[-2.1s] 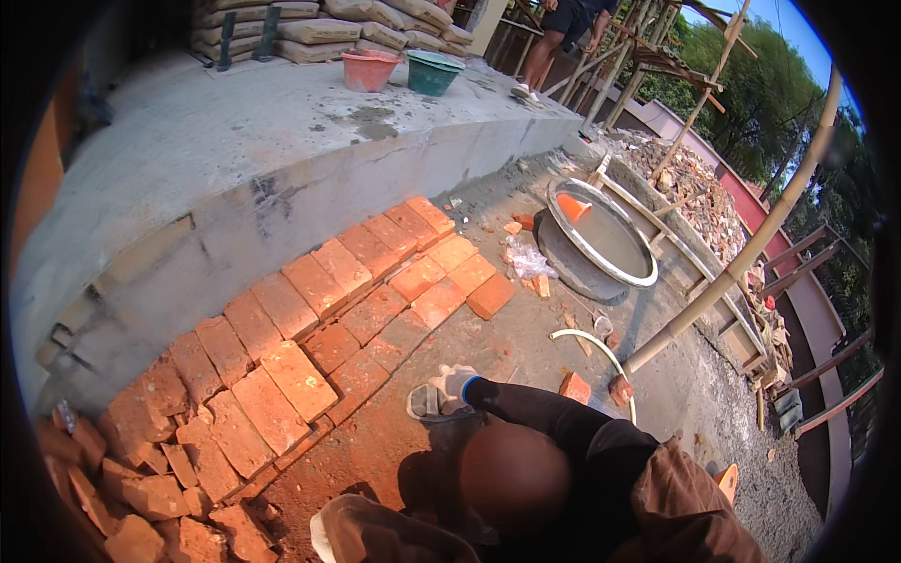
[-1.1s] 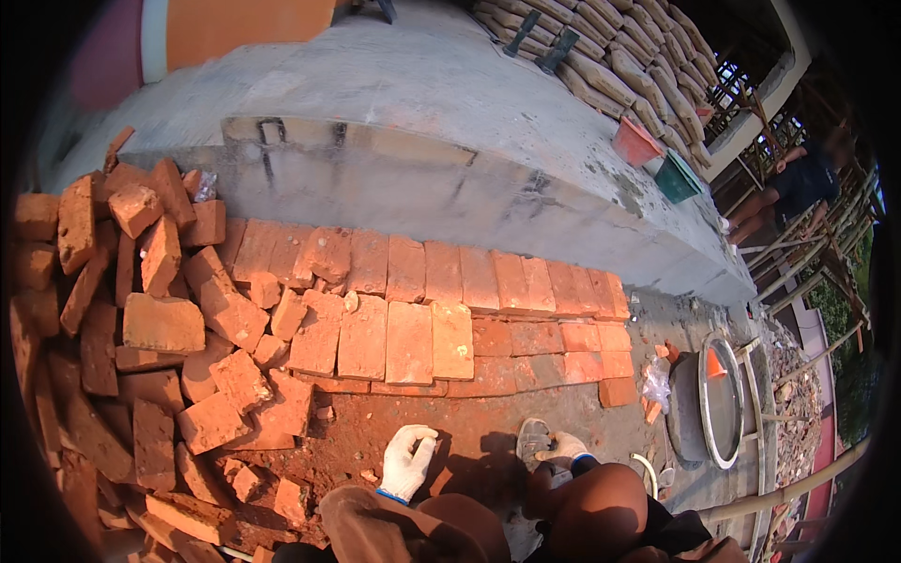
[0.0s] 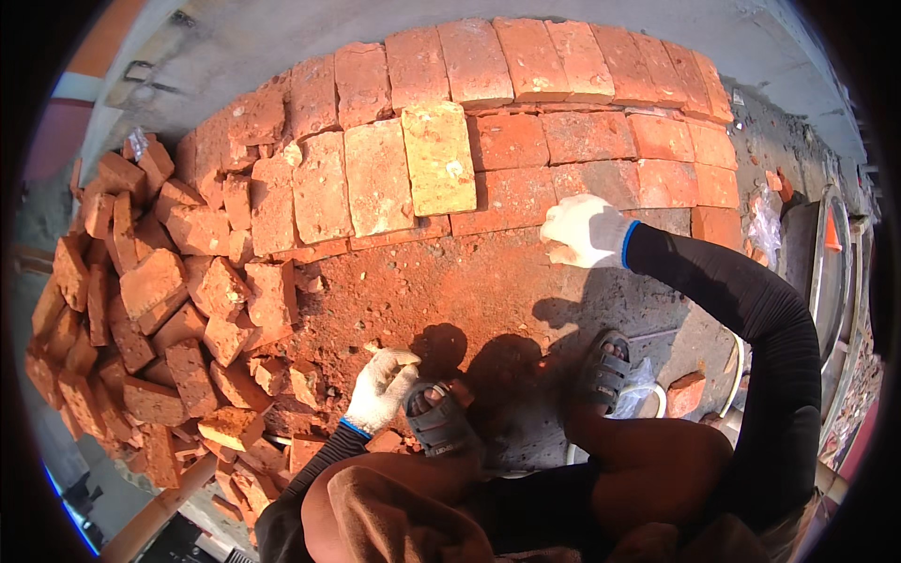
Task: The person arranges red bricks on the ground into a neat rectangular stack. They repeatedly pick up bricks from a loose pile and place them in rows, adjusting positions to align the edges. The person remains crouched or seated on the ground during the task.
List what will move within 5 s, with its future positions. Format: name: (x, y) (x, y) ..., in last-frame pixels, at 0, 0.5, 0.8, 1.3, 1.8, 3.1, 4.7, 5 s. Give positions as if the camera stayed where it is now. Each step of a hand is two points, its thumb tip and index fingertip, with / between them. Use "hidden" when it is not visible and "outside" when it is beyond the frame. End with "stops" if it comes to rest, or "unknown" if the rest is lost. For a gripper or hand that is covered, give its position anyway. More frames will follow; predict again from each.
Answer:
short orange brick with pale patches: (225, 339) (225, 339) (225, 339) (217, 372) (223, 336) (667, 250) (669, 230) (673, 229)
left hand: (411, 374)/(415, 366) (289, 307)/(249, 303) (283, 338)/(243, 354) (244, 340)/(198, 319) (242, 350)/(199, 328) (413, 393)/(404, 352) (418, 412)/(417, 373) (418, 417)/(412, 376)
right hand: (554, 259)/(551, 238) (492, 322)/(489, 306) (515, 324)/(507, 309) (515, 341)/(503, 325) (509, 356)/(508, 336) (657, 279)/(683, 232) (623, 257)/(625, 229) (617, 240)/(628, 217)

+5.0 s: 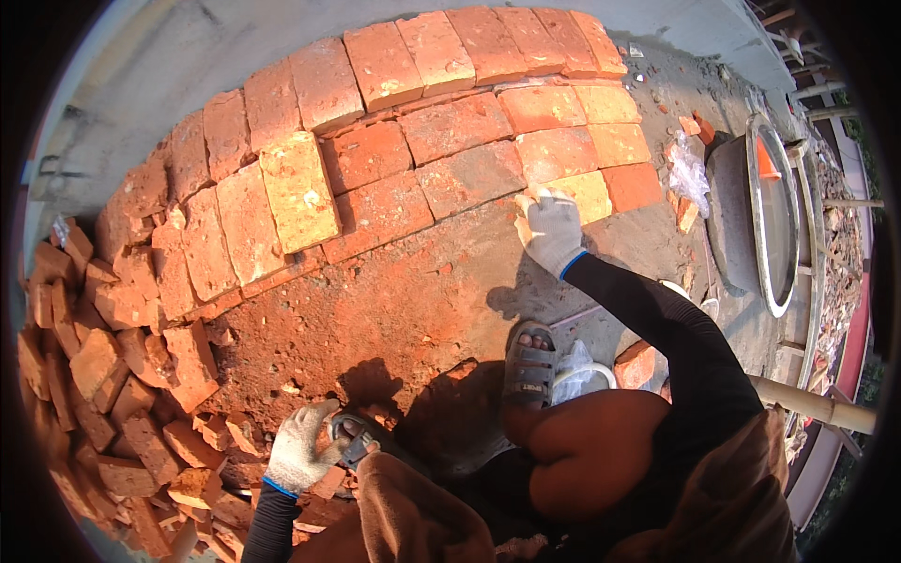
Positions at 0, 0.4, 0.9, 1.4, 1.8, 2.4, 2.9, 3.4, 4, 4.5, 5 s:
yellow-orange brick: (194, 487) (194, 487) (194, 487) (194, 487) (194, 487) (217, 482) (406, 372) (482, 238) (493, 227) (483, 236) (490, 231)
left hand: (347, 445)/(333, 406) (354, 443)/(340, 401) (364, 447)/(352, 407) (357, 438)/(347, 402) (225, 432)/(203, 447) (235, 507)/(240, 499) (385, 403)/(391, 389) (350, 389)/(344, 366) (345, 410)/(333, 383) (240, 383)/(190, 396) (198, 423)/(182, 444)
right hand: (516, 224)/(522, 198) (481, 251)/(494, 214) (472, 213)/(508, 200) (492, 226)/(499, 210) (567, 289)/(564, 275) (471, 305)/(448, 293) (412, 397)/(359, 366) (493, 266)/(457, 212) (453, 280)/(434, 261) (435, 295)/(405, 285) (470, 299)/(453, 283)

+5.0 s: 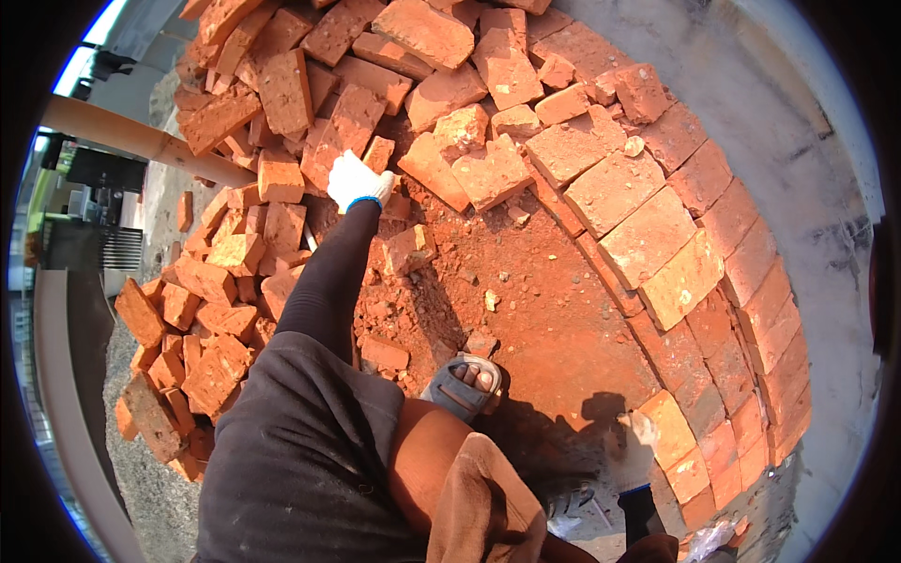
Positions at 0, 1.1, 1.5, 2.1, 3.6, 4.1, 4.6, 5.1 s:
pale orange brick: (373, 163) (467, 252) (604, 386) (606, 377) (599, 431) (620, 366) stops
left hand: (382, 175)/(347, 156) (435, 260)/(425, 248) (585, 380)/(603, 349) (594, 345)/(602, 311) (554, 380)/(587, 374) (575, 348)/(577, 305) (592, 354)/(592, 334) (586, 356)/(598, 321)
right hand: (611, 435)/(623, 419) (585, 425)/(597, 408) (563, 440)/(587, 413) (604, 394)/(627, 358) (585, 457)/(627, 418) (602, 396)/(648, 364) (602, 399)/(659, 367) (596, 396)/(664, 374)

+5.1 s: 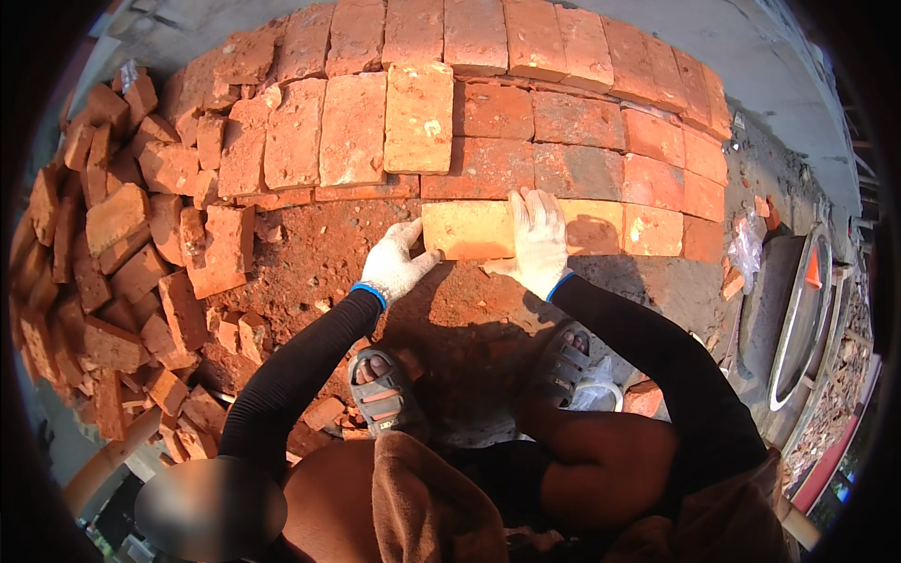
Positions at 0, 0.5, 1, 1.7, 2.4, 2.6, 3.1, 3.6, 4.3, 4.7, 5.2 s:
broken notched red brick: (229, 238) (229, 238) (229, 238) (232, 230) (217, 250) (193, 334) hidden hidden hidden hidden hidden
small rough brick chunk: (193, 234) (193, 234) (193, 234) (193, 234) (193, 234) (193, 234) (197, 231) (202, 273) hidden hidden hidden
smooth red-orange brick: (215, 277) (215, 277) (215, 277) (215, 277) (215, 277) (215, 277) (215, 277) (215, 277) (215, 277) (227, 263) (294, 250)
left hand: (436, 255)/(420, 218) (444, 258)/(425, 198) (415, 263)/(364, 215) (254, 235)/(221, 207) (233, 256)/(201, 249) (203, 342)/(174, 351) (210, 228)/(171, 264) (225, 279)/(182, 282) (241, 379)/(195, 349) (235, 289)/(221, 228) (301, 285)/(280, 210)
right hand: (488, 267)/(515, 191) (516, 268)/(534, 191) (529, 257)/(539, 192) (505, 274)/(501, 225) (512, 274)/(507, 230) (517, 268)/(512, 225) (505, 265)/(498, 223) (487, 248)/(480, 206) (474, 249)/(460, 209) (518, 272)/(509, 234) (524, 282)/(523, 245)

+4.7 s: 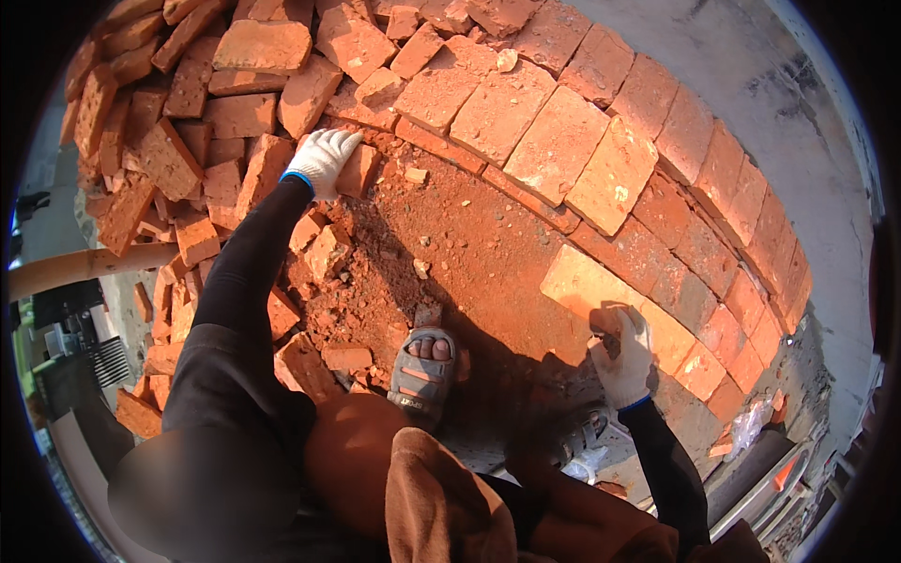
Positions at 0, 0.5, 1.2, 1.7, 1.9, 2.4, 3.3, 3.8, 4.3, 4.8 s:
smooth red-orange brick: (346, 166) (473, 216) (530, 245) (515, 235) stops
red brick with chipped end: (263, 175) (263, 175) (263, 175) (263, 175) (263, 175) (263, 175) (258, 179) (271, 167) (387, 172) (412, 193)
left hand: (333, 192)/(357, 130) (419, 238)/(451, 162) (505, 272)/(505, 190) (485, 239)/(462, 203) (464, 227)/(454, 205) (426, 204)/(438, 175) (304, 176)/(287, 147) (280, 190)/(257, 187) (362, 185)/(370, 157) (413, 232)/(370, 159)
right hand: (599, 344)/(614, 312) (596, 354)/(615, 326) (580, 351)/(603, 318) (571, 330)/(595, 291) (546, 314)/(571, 260) (556, 312)/(570, 270) (562, 310)/(574, 273) (558, 309)/(568, 269) stops

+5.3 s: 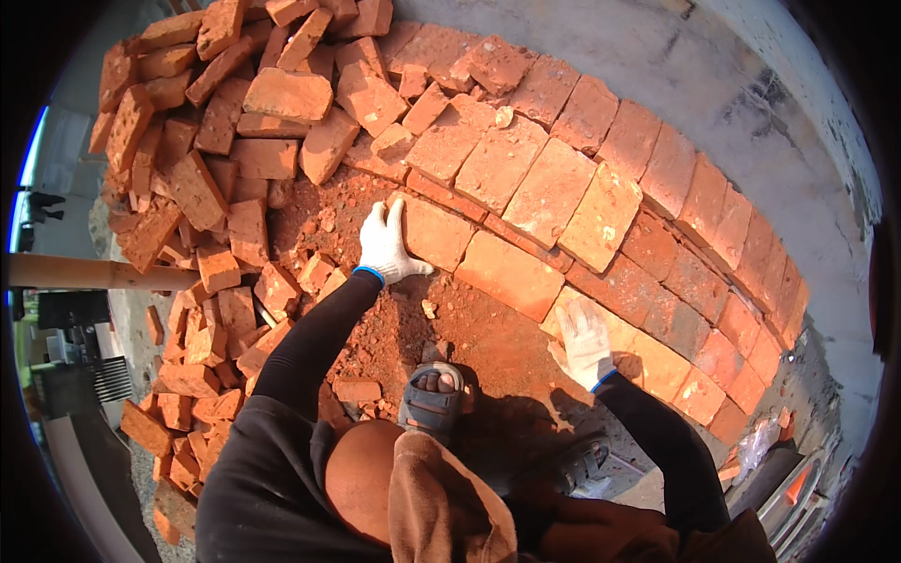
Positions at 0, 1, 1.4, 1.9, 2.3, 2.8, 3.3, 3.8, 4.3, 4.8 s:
wide orange brick with rounded corners: (289, 94) (289, 94) (289, 94) (289, 94) (289, 94) (290, 97) (313, 150) (603, 291) (632, 250) (636, 251)
left hand: (424, 271)/(401, 201) (420, 253)/(440, 209) (421, 249)/(442, 198) (474, 253)/(439, 199) (409, 213)/(384, 185) (303, 96)/(306, 112) (304, 151)/(286, 161) (579, 300)/(566, 290) (556, 262)/(570, 192) (564, 273)/(575, 197)
right hand: (552, 346)/(560, 307) (554, 350)/(560, 310) (552, 347)/(559, 307) (548, 342)/(565, 296) (551, 341)/(570, 291) (552, 342)/(569, 297) (537, 338)/(559, 289) (607, 293)/(593, 289) (635, 258)/(654, 268) (588, 184)/(616, 155)

